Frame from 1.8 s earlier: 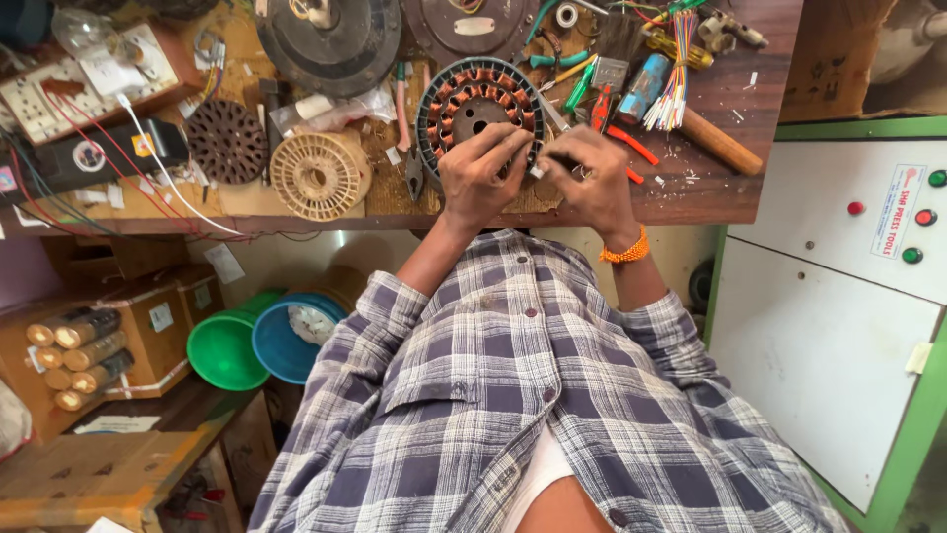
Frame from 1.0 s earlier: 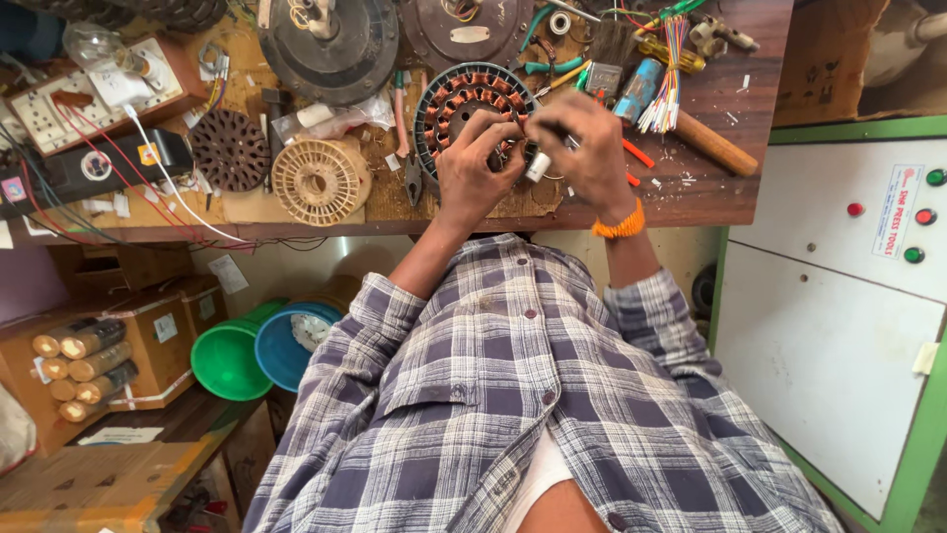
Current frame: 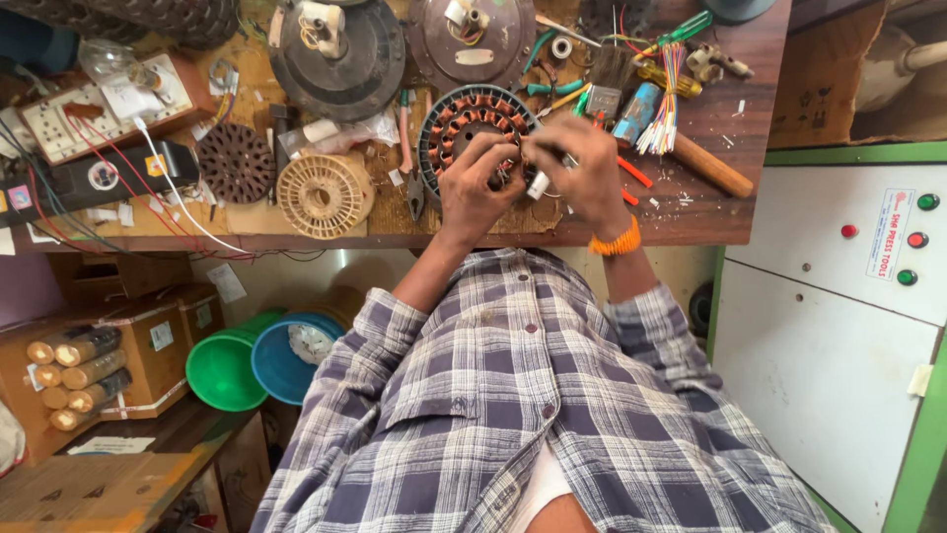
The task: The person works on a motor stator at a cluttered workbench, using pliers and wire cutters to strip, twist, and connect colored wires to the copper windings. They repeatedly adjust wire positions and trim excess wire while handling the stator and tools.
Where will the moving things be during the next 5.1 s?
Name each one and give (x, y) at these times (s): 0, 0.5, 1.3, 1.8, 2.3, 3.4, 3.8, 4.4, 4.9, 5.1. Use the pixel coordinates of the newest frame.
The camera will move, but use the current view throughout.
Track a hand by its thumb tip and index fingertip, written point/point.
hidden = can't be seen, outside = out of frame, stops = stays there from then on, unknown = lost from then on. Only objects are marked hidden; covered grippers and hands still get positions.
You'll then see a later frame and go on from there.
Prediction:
left hand: (518, 165)/(514, 150) (519, 162)/(517, 150) (518, 159)/(514, 146) (517, 157)/(513, 144) (518, 155)/(515, 144) (524, 152)/(522, 139) (526, 152)/(525, 140) (529, 152)/(529, 142) (531, 150)/(528, 140) (534, 157)/(533, 147)
right hand: (528, 157)/(533, 148) (530, 141)/(530, 134) (527, 153)/(530, 146) (526, 151)/(529, 146) (529, 156)/(532, 143) (537, 152)/(538, 141) (548, 140)/(545, 123) (548, 151)/(548, 149) (543, 152)/(545, 140) (553, 149)/(543, 153)

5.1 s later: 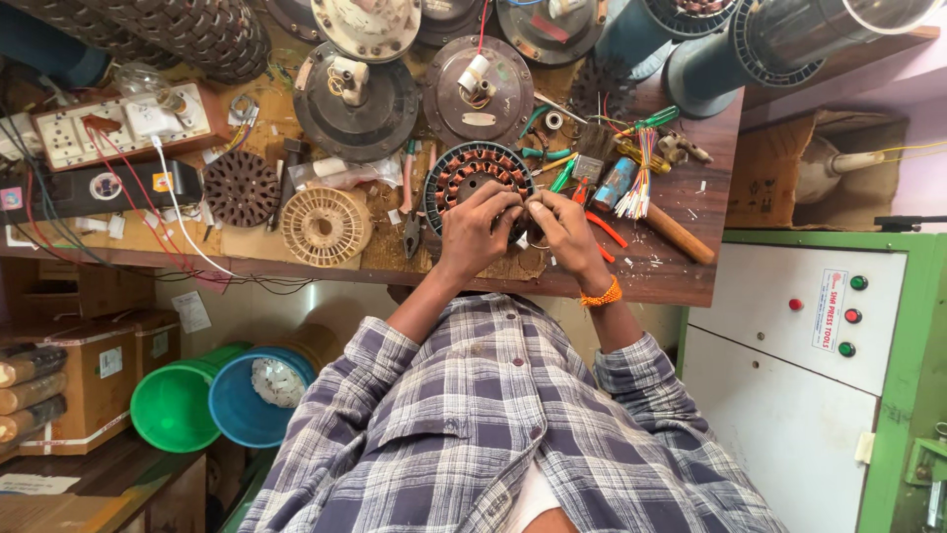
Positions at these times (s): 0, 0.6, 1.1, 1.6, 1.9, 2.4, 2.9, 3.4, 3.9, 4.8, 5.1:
yellow wire with white sleeve: hidden hidden hidden hidden hidden hidden hidden (487, 284) (485, 304) (489, 284) (504, 305)
left hand: (518, 208)/(518, 199) (522, 209)/(522, 201) (522, 210)/(523, 201) (530, 220)/(527, 211) (526, 221)/(525, 215) (520, 233)/(525, 229) (424, 173)/(427, 160) (431, 208)/(429, 207) (470, 293)/(470, 280) (449, 287)/(440, 268) (486, 300)/(491, 292)
right hand: (534, 203)/(525, 207) (535, 211)/(537, 200) (531, 221)/(538, 206) (541, 206)/(544, 205) (538, 222)/(539, 206) (546, 235)/(545, 228) (523, 262)/(516, 252) (506, 286)/(504, 282) (518, 318)/(508, 309) (524, 302)/(530, 298) (525, 301)/(527, 302)

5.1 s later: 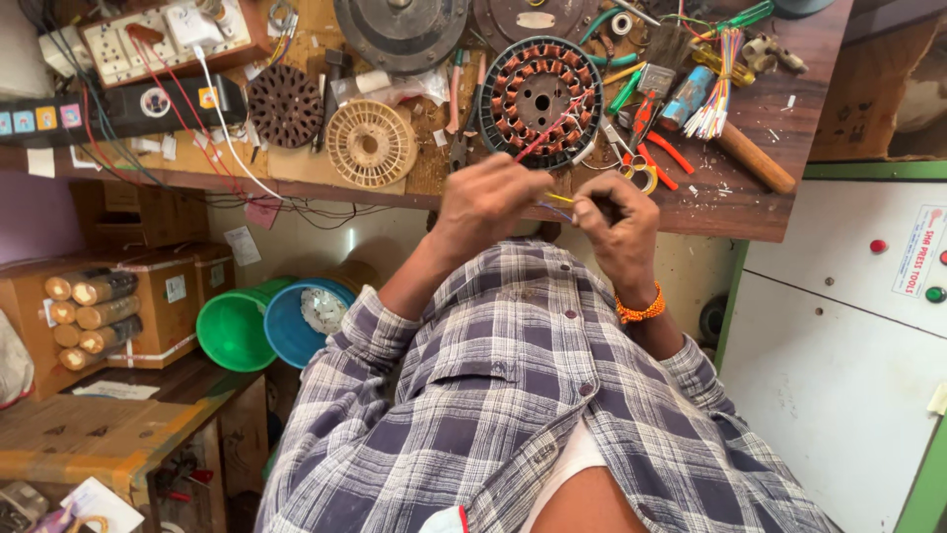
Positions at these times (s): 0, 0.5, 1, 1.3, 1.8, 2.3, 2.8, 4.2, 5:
red wire with white sleeve: (545, 133) (545, 133) (530, 105) (525, 94) stops
yellow wire with white sleeve: (559, 197) (557, 168) (555, 141) (553, 124) (560, 129) (567, 134) (577, 139) (579, 122) hidden
left hand: (540, 190)/(546, 178) (559, 194)/(574, 176) (470, 118)/(475, 97) (523, 135)/(536, 118) (545, 140)/(549, 125) (567, 138)/(568, 127) (566, 146)/(569, 133) (578, 137)/(575, 129) (576, 134)/(577, 126)
right hand: (584, 194)/(584, 197) (597, 195)/(601, 196) (563, 120)/(574, 95) (591, 128)/(595, 123) (588, 135)/(588, 134) (593, 150)/(591, 151) (591, 148)/(588, 147) (583, 117)/(588, 114) (600, 115)/(606, 109)

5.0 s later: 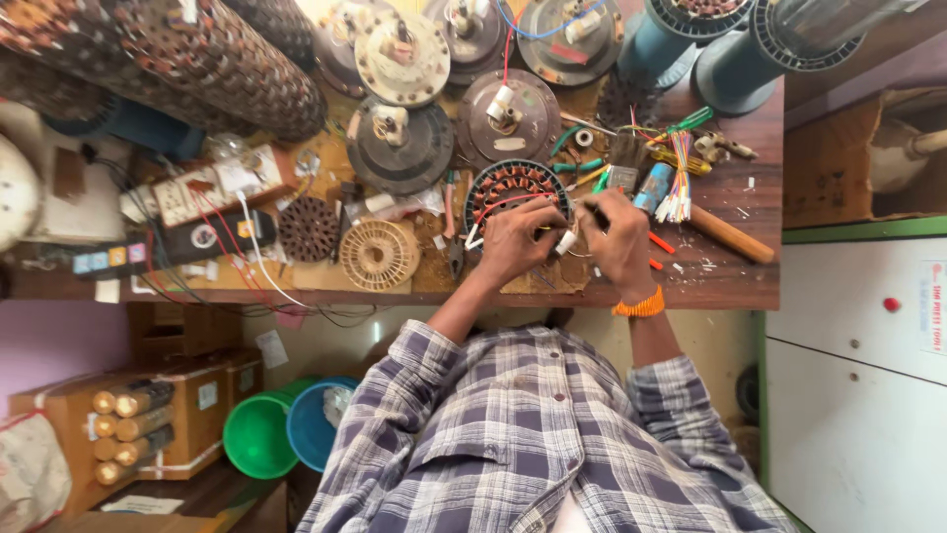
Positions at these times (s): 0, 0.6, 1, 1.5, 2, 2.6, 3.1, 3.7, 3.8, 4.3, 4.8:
left hand: (562, 232)/(562, 226) (563, 230)/(561, 212) (567, 226)/(567, 206) (571, 227)/(571, 208) (570, 228)/(569, 216) (562, 233)/(564, 219) (563, 233)/(560, 219) (565, 228)/(565, 217) (566, 224)/(566, 214) (567, 226)/(565, 213) (571, 226)/(572, 213)
right hand: (583, 214)/(587, 208) (567, 217)/(570, 208) (573, 204)/(577, 195) (574, 220)/(575, 213) (577, 238)/(579, 232) (579, 225)/(580, 219) (576, 239)/(578, 228) (574, 217)/(572, 215) (573, 226)/(571, 223) (575, 233)/(576, 222) (583, 219)/(584, 211)

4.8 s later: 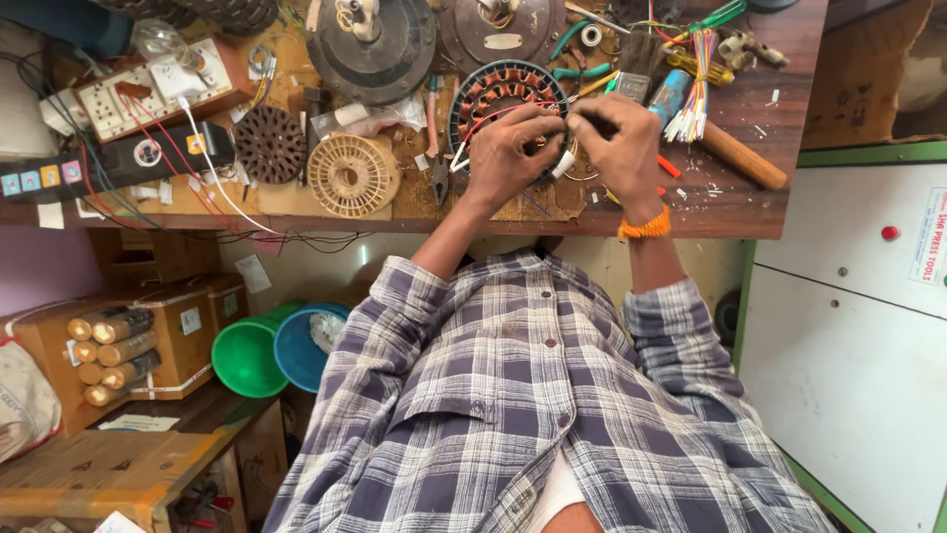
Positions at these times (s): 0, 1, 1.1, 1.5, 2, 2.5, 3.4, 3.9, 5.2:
yellow wire with white sleeve: (562, 124) (543, 142) (543, 141) (556, 126) hidden hidden hidden hidden hidden

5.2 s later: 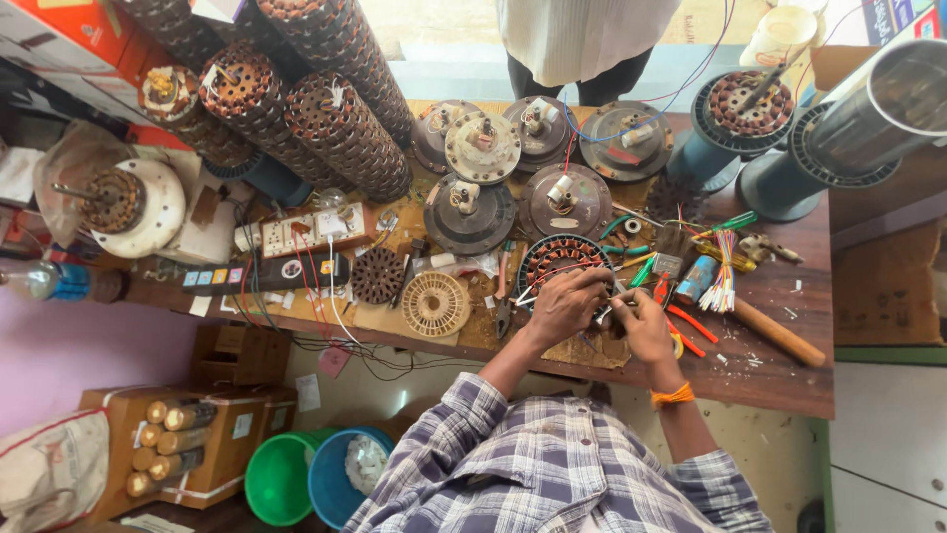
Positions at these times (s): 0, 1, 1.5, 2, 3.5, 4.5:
left hand: (599, 300)/(601, 297) (529, 321)/(504, 281) (546, 356)/(553, 335) (528, 319)/(549, 342) (603, 319)/(590, 297) (566, 283)/(564, 255)
right hand: (612, 295)/(609, 301) (616, 271)/(605, 242) (587, 353)/(588, 324) (621, 344)/(614, 337) (683, 366)/(678, 360) (692, 343)/(682, 339)

